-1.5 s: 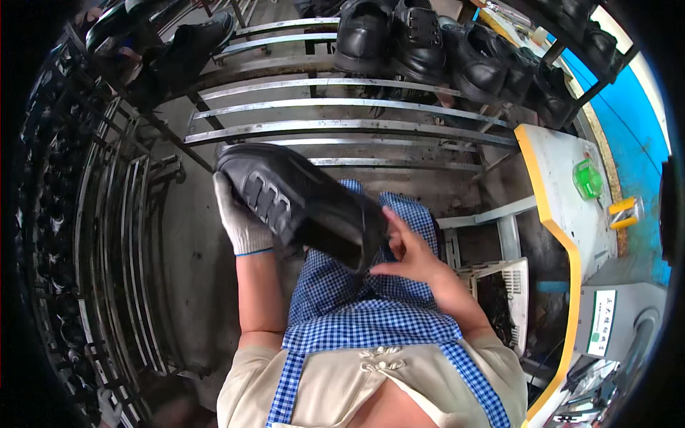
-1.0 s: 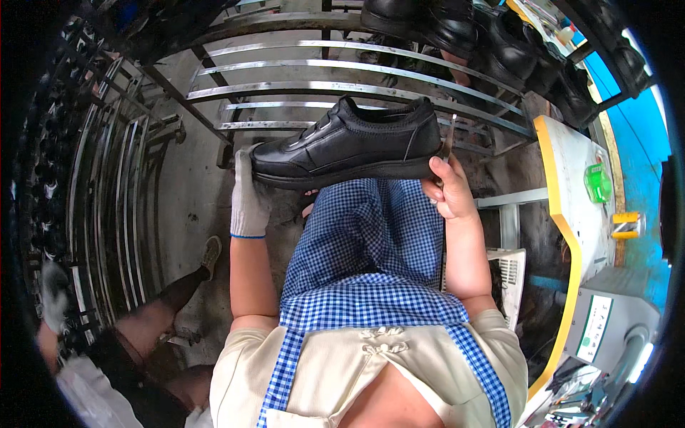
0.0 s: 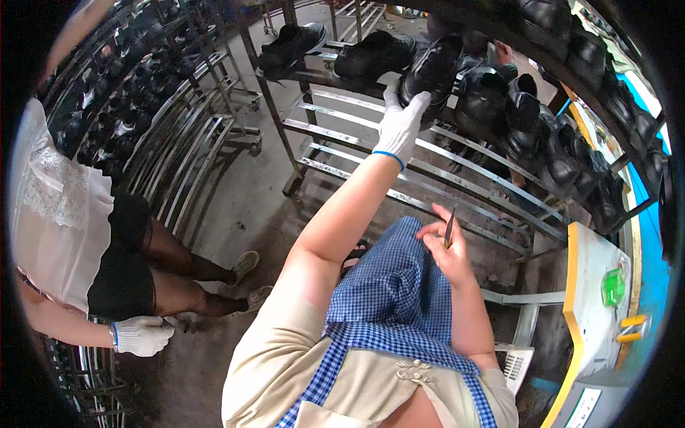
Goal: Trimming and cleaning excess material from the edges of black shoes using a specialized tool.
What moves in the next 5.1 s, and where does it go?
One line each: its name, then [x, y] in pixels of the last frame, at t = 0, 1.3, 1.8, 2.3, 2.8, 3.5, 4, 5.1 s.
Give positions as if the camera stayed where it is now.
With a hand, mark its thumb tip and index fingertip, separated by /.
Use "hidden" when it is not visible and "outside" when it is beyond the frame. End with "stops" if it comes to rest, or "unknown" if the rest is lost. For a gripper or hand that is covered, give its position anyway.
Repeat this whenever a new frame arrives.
black leather shoe: [375, 56] [391, 246] [401, 243] [375, 234] [404, 237] [396, 251] [398, 276] [374, 183]
thin metal trimming blade: [449, 228] [428, 234] [425, 242] [436, 243] hidden hidden [434, 252] hidden
left hand: [426, 97]/[395, 86] [364, 218]/[385, 215] [400, 254]/[410, 237] [413, 291]/[423, 271] [381, 222]/[365, 184] [399, 247]/[395, 203] [404, 266]/[405, 222] [350, 117]/[348, 106]
right hand: [425, 236]/[433, 208] [399, 249]/[408, 212] [422, 250]/[422, 237] [431, 267]/[419, 246] [438, 276]/[415, 263] [438, 256]/[434, 242] [447, 268]/[430, 250] [413, 232]/[381, 242]

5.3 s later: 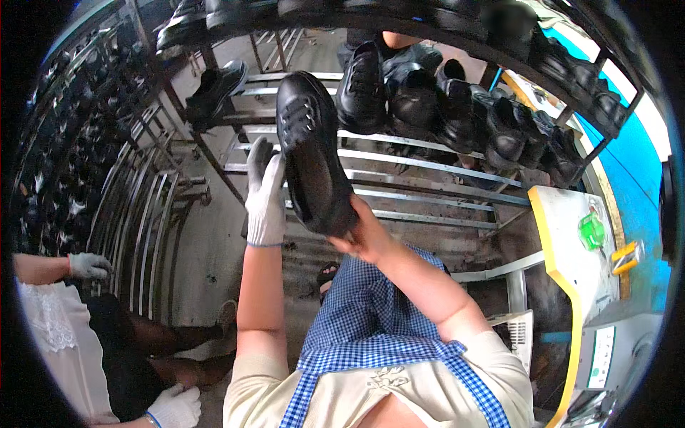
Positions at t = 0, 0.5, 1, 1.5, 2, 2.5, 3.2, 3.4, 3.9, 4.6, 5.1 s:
black leather shoe: [312, 152] [315, 94] stops
thin metal trimming blade: hidden hidden [370, 217] [428, 265] [451, 261] [452, 277] hidden hidden hidden hidden hidden
left hand: [273, 157]/[262, 139] [322, 120]/[283, 98] [314, 135]/[283, 109] [316, 123]/[282, 97] [332, 200]/[308, 176] [364, 299]/[354, 273] [365, 310]/[364, 291] [370, 303]/[369, 289] [356, 297]/[349, 279] [278, 272]/[266, 268] [255, 130]/[224, 110]
right hand: [353, 192]/[322, 214] [334, 107]/[311, 127] [365, 224]/[357, 231] [421, 260]/[416, 265] [437, 265]/[431, 268] [439, 281]/[429, 286] [405, 282]/[408, 286] [393, 281]/[398, 285] [369, 289]/[372, 294] [409, 326]/[410, 333] [441, 287]/[439, 298]

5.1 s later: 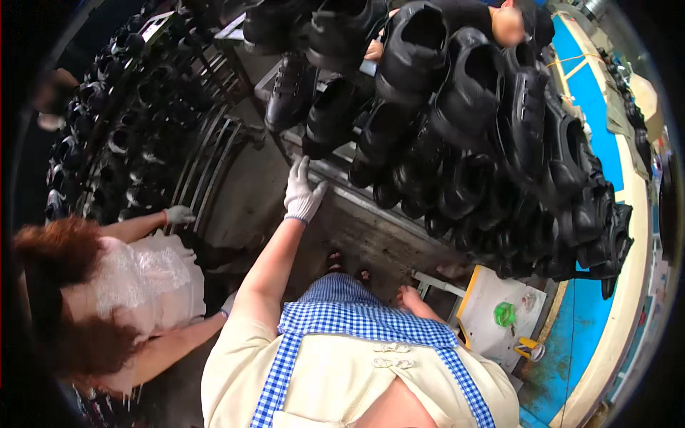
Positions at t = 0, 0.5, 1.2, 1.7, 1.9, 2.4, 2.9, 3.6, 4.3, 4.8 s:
black leather shoe: [317, 146] [328, 156] [310, 299] [301, 289] [300, 283] [307, 284] [310, 284] [280, 262] [263, 246] [261, 255]
thin metal trimming blade: hidden hidden hidden [331, 265] [327, 261] hidden hidden [316, 208] [299, 232] [299, 231]
left hand: [323, 183]/[305, 159] [328, 180]/[325, 171] [286, 295]/[304, 283] [299, 281]/[305, 267] [301, 275]/[308, 261] [305, 271]/[314, 258] [308, 270]/[315, 259] [272, 268]/[283, 254] [279, 257]/[280, 244] [294, 248]/[284, 243]
right hand: [398, 288]/[395, 293] [373, 254]/[373, 260] [324, 292]/[305, 264] [324, 276]/[308, 258] [326, 270]/[313, 262] [324, 263]/[319, 259] [324, 259]/[326, 254] [313, 228]/[313, 223] [337, 249]/[310, 238] [335, 249]/[311, 235]

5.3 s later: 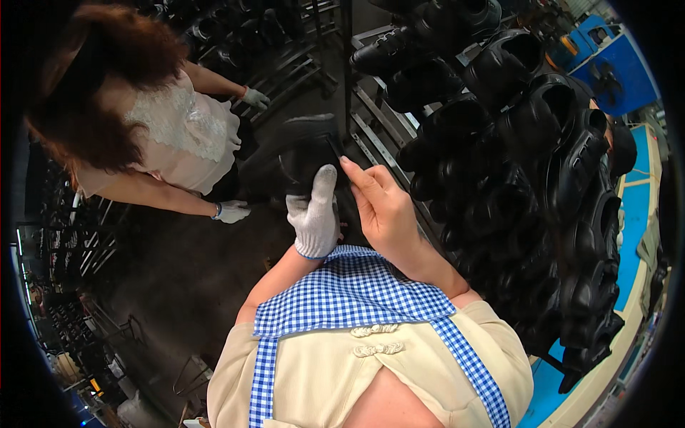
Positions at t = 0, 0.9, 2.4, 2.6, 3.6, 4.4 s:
black leather shoe: [298, 158] [293, 152] [294, 157] [292, 155] [292, 156] [327, 151]
thin metal trimming blade: [337, 153] [339, 150] [338, 147] [338, 153] [335, 152] [392, 142]
left hand: [330, 170]/[325, 155] [328, 164]/[321, 151] [329, 170]/[329, 154] [327, 169]/[329, 156] [325, 167]/[322, 149] [349, 177]/[353, 164]
right hand: [356, 186]/[345, 159] [357, 184]/[348, 157] [354, 181]/[348, 153] [358, 187]/[348, 160] [353, 187]/[345, 158] [373, 159]/[372, 134]

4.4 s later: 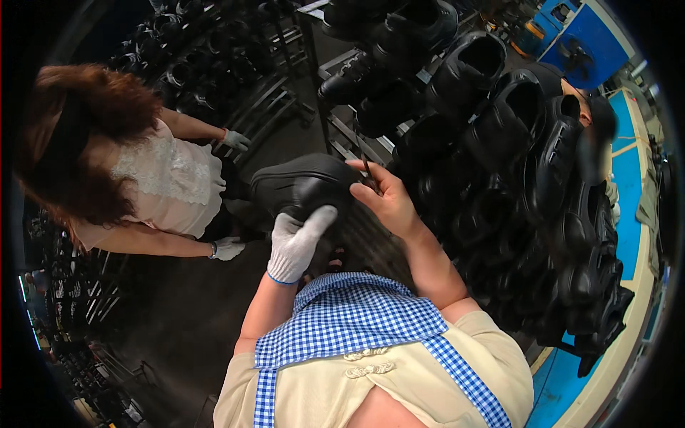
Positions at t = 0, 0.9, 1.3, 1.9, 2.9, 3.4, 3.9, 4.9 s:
black leather shoe: [306, 190] [285, 224] [295, 245] [300, 246] [344, 227] [397, 277] [427, 331] [409, 328]
thin metal trimming blade: [367, 171] [380, 177] [323, 186] [321, 199] [392, 208] [444, 252] [461, 328] [481, 360]
left hand: [330, 212]/[332, 199] [274, 198]/[263, 157] [302, 221]/[299, 182] [306, 226]/[299, 184] [357, 216]/[370, 180] [421, 272]/[434, 232] [447, 335]/[463, 305] [431, 331]/[433, 320]
right hand: [351, 192]/[347, 167] [356, 196]/[350, 187] [322, 186]/[318, 183] [356, 207]/[331, 196] [413, 230]/[404, 211] [453, 278]/[459, 261] [457, 337]/[475, 327] [477, 359]/[478, 360]

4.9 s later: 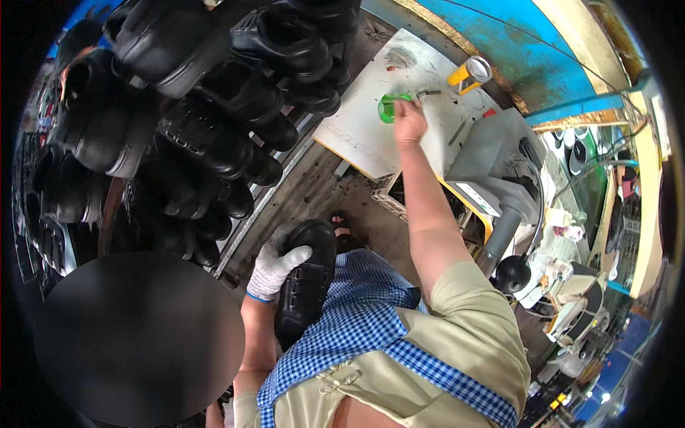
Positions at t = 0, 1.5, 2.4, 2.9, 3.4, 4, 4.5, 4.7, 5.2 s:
black leather shoe: [306, 280] [265, 307] [250, 352] [253, 353] [247, 345] [250, 345] [247, 350] [247, 353] [243, 319]
yellow-handled trimming tool: [430, 93] [437, 109] [226, 326] [228, 333] [228, 314] [230, 323] [226, 317] [214, 316] hidden
left hand: [308, 251]/[305, 232] [257, 285]/[236, 250] [246, 344]/[222, 305] [252, 344]/[228, 314] [244, 340]/[223, 309] [256, 343]/[230, 311] [237, 348]/[221, 320] [227, 351]/[217, 324] [248, 359]/[242, 350]
right hand: [395, 106]/[397, 103] [418, 103]/[413, 103] [256, 299]/[233, 312] [250, 307]/[235, 321] [257, 285]/[235, 305] [258, 292]/[237, 313] [250, 322]/[220, 306] [237, 332]/[224, 313] [232, 285]/[237, 272]

